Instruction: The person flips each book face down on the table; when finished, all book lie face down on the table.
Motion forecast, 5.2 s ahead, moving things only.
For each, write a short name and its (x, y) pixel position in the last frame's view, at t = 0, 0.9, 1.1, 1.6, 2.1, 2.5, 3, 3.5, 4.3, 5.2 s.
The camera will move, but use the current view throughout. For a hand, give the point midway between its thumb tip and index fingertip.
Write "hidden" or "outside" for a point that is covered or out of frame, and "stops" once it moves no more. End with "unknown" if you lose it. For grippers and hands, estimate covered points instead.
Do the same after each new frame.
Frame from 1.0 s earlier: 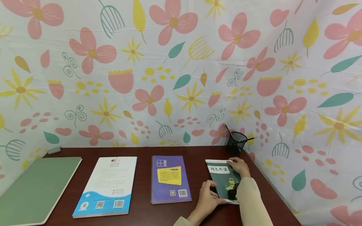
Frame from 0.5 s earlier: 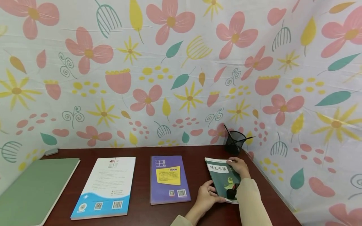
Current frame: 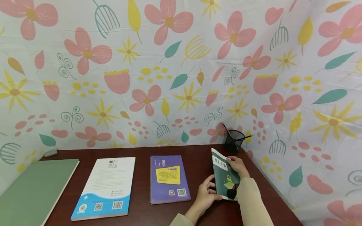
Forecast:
dark green paperback book: (225, 175) (219, 159) (217, 155) (213, 151) (217, 151) (212, 152) (209, 156) (212, 162) (209, 173) (211, 176)
left hand: (225, 187) (217, 173) (213, 171) (209, 163) (203, 162) (197, 161) (197, 164) (206, 172) (210, 188) (187, 165)
right hand: (234, 158) (235, 138) (234, 134) (239, 128) (238, 128) (235, 132) (229, 135) (229, 140) (223, 154) (236, 158)

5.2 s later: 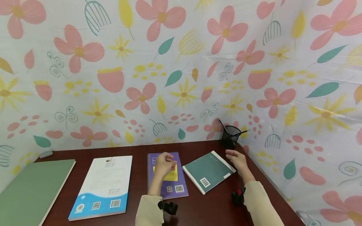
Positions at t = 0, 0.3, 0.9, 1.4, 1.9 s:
left hand: (184, 162) (186, 164) (191, 168) (199, 178) (208, 185)
right hand: (233, 154) (240, 162) (238, 167) (234, 161) (228, 155)

